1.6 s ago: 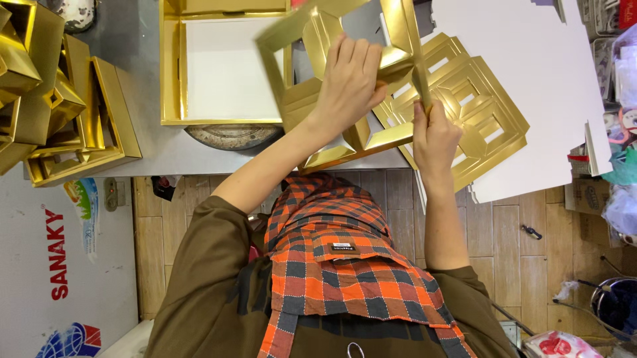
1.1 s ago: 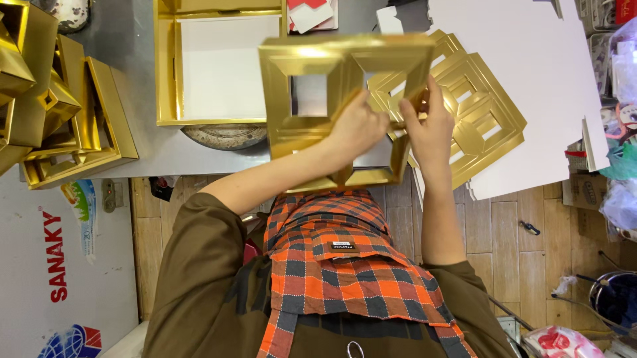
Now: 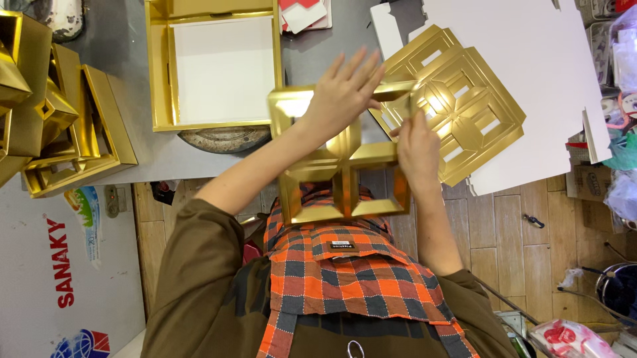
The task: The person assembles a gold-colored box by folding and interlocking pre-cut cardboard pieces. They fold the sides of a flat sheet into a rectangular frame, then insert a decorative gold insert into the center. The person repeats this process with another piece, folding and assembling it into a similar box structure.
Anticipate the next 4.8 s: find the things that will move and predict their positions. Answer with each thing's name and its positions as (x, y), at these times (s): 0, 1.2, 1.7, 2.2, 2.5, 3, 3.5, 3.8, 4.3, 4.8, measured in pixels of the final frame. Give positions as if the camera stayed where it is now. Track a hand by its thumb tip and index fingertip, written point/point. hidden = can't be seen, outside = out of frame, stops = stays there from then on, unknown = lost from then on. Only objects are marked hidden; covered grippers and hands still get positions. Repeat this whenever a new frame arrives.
gold four-compartment insert: (343, 154) (340, 112) (324, 146) (330, 154) (335, 148) (372, 98) (369, 100) (357, 96) (352, 126) (356, 137)
left hand: (379, 102)/(374, 67) (381, 124)/(377, 127) (367, 156)/(362, 142) (355, 100)/(354, 101) (374, 102)/(373, 74) (388, 101)/(356, 59) (379, 92)/(371, 82) (384, 98)/(373, 87) (391, 134)/(391, 122) (365, 79)/(367, 54)
right hand: (408, 118)/(408, 114) (398, 110)/(423, 85) (384, 111)/(383, 120) (385, 120)/(383, 134) (394, 116)/(389, 116) (427, 111)/(423, 105) (424, 127)/(419, 119) (421, 121)/(442, 100) (399, 87)/(411, 66) (407, 96)/(418, 58)

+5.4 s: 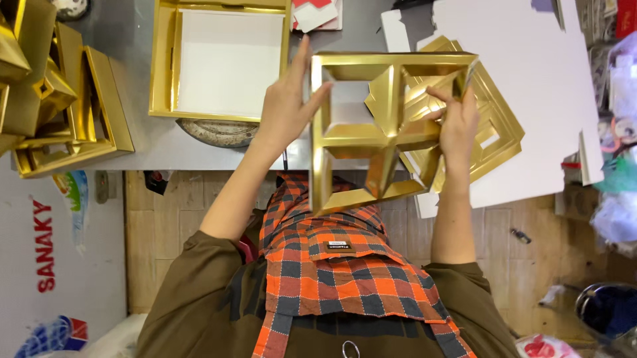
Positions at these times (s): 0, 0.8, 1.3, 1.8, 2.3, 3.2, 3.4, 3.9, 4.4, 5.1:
gold four-compartment insert: (388, 129) (236, 66) (231, 51) (233, 55) (243, 50) (211, 18) outside outside outside hidden
gold box tray with white bottom: (221, 56) (221, 56) (221, 56) (221, 56) (221, 56) (195, 12) outside outside outside hidden
stack of flat gold die-cut sheets: (468, 117) (468, 117) (468, 117) (468, 117) (468, 117) (468, 117) (468, 117) (468, 117) (468, 117) (428, 111)
left hand: (327, 74)/(302, 21) (160, 32)/(164, 22) (168, 62)/(159, 33) (178, 116)/(163, 60) (232, 107)/(225, 49) (141, 119)/(102, 74) (49, 146)/outside (44, 182)/(21, 163) (214, 181)/(213, 176) (300, 171)/(295, 172)
right hand: (451, 97)/(451, 75) (250, 131)/(269, 79) (251, 120)/(266, 76) (247, 125)/(260, 89) (226, 84)/(240, 49) (299, 61)/(303, 77) outside outside (260, 91)/(260, 78) (400, 158)/(410, 152)

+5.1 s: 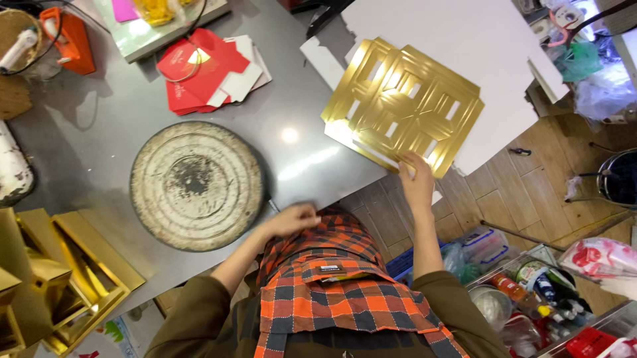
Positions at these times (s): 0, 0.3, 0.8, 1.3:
stack of flat gold die-cut sheets: (403, 107) (421, 111) (433, 81) (437, 80)
left hand: (319, 217)/(314, 218) (354, 115)/(339, 97) (365, 79)/(348, 76) (375, 88)/(353, 88)
right hand: (401, 165)/(407, 156) (440, 162)/(464, 152) (428, 158)/(457, 138) (422, 161)/(450, 139)

